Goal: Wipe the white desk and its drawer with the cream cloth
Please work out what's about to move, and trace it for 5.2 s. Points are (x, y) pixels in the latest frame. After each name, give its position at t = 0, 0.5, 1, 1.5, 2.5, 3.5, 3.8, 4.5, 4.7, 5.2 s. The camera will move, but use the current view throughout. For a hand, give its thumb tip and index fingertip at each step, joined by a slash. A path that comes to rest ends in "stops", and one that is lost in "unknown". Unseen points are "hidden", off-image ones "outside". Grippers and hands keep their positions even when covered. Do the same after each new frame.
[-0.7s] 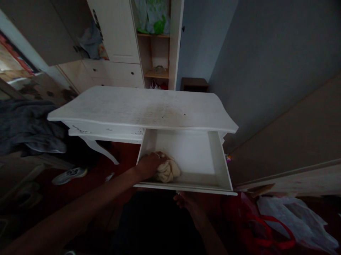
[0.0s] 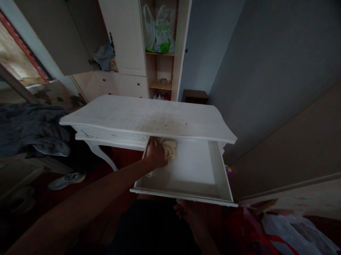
cream cloth: (168, 150) (165, 158) (162, 166) (162, 154) (200, 157) (201, 181) (175, 166) (162, 161) (161, 158) (159, 164)

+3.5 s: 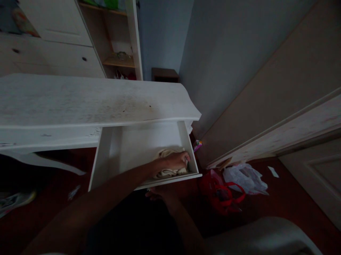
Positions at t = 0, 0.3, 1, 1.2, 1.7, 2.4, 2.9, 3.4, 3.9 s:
cream cloth: (172, 163) (144, 156) (126, 155) (126, 150) (126, 157) (129, 152) (141, 147) (141, 158) (140, 158)
left hand: (182, 166)/(189, 162) (169, 169)/(174, 160) (134, 170)/(130, 154) (134, 159)/(132, 156) (135, 137)/(127, 132) (166, 139)/(165, 128) (175, 142)/(178, 134) (179, 169)/(186, 170) (181, 170)/(188, 167)

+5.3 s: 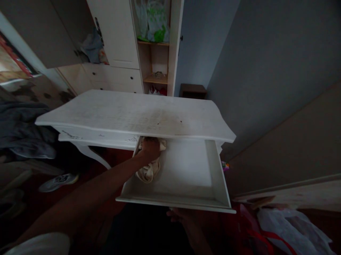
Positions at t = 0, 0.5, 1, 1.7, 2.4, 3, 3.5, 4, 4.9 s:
cream cloth: (150, 166) (153, 162) (165, 163) (162, 168) (175, 163) (184, 163) (185, 165) (184, 167) (177, 176)
left hand: (158, 149)/(154, 140) (170, 146)/(164, 139) (151, 140)/(146, 132) (161, 141)/(159, 141) (175, 138)/(172, 131) (207, 157)/(211, 142) (206, 158)/(210, 145) (204, 164)/(211, 151) (204, 172)/(205, 165)
right hand: (175, 208)/(172, 207) (174, 208)/(172, 207) (175, 208)/(170, 208) (173, 208)/(171, 208) (174, 203)/(171, 201) (174, 202)/(171, 198) (176, 203)/(172, 198) (174, 205)/(169, 205) (174, 205)/(169, 205)

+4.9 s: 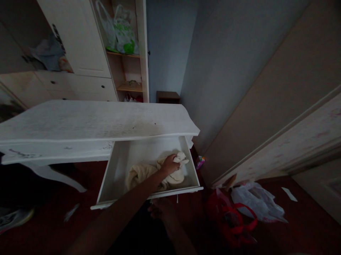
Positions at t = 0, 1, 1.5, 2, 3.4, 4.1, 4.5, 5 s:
cream cloth: (156, 174) (147, 177) (140, 179) (122, 183) (143, 159) (162, 145) (174, 146) (130, 105)

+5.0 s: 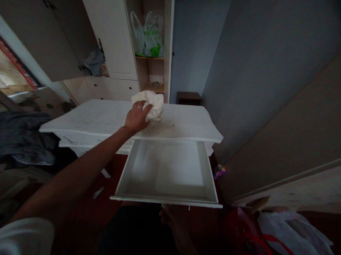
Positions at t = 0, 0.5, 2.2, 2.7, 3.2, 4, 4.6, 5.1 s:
cream cloth: (151, 105) (140, 119) hidden (140, 120) (140, 119) (132, 126) (142, 153) (163, 156)
white desk drawer: (167, 174) (164, 173) (166, 156) (169, 147) stops
left hand: (147, 121)/(151, 107) (140, 126)/(131, 113) unknown
right hand: (164, 205)/(161, 208) (170, 209)/(163, 210) (172, 171)/(166, 174) (173, 145)/(167, 150) (169, 143)/(163, 153) (130, 132)/(135, 121) (143, 155)/(139, 150) (166, 160)/(162, 158)

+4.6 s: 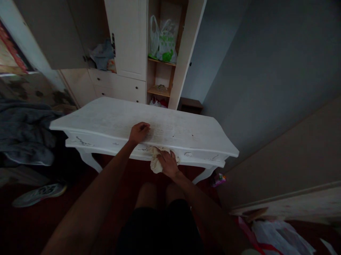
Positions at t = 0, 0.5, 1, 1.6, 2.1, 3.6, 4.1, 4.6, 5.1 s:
cream cloth: (160, 160) (180, 164) (183, 163) (187, 162) (158, 161) (223, 118) (191, 131) stops
left hand: (149, 127)/(150, 127) (149, 128)/(150, 127) (150, 129)/(151, 128) (152, 132)/(153, 131) (152, 132)/(153, 131) (153, 132)/(153, 132) (152, 132)/(152, 132) (150, 130)/(150, 129) (180, 154)/(185, 159)
right hand: (161, 162)/(156, 156) (183, 169)/(178, 167) unknown

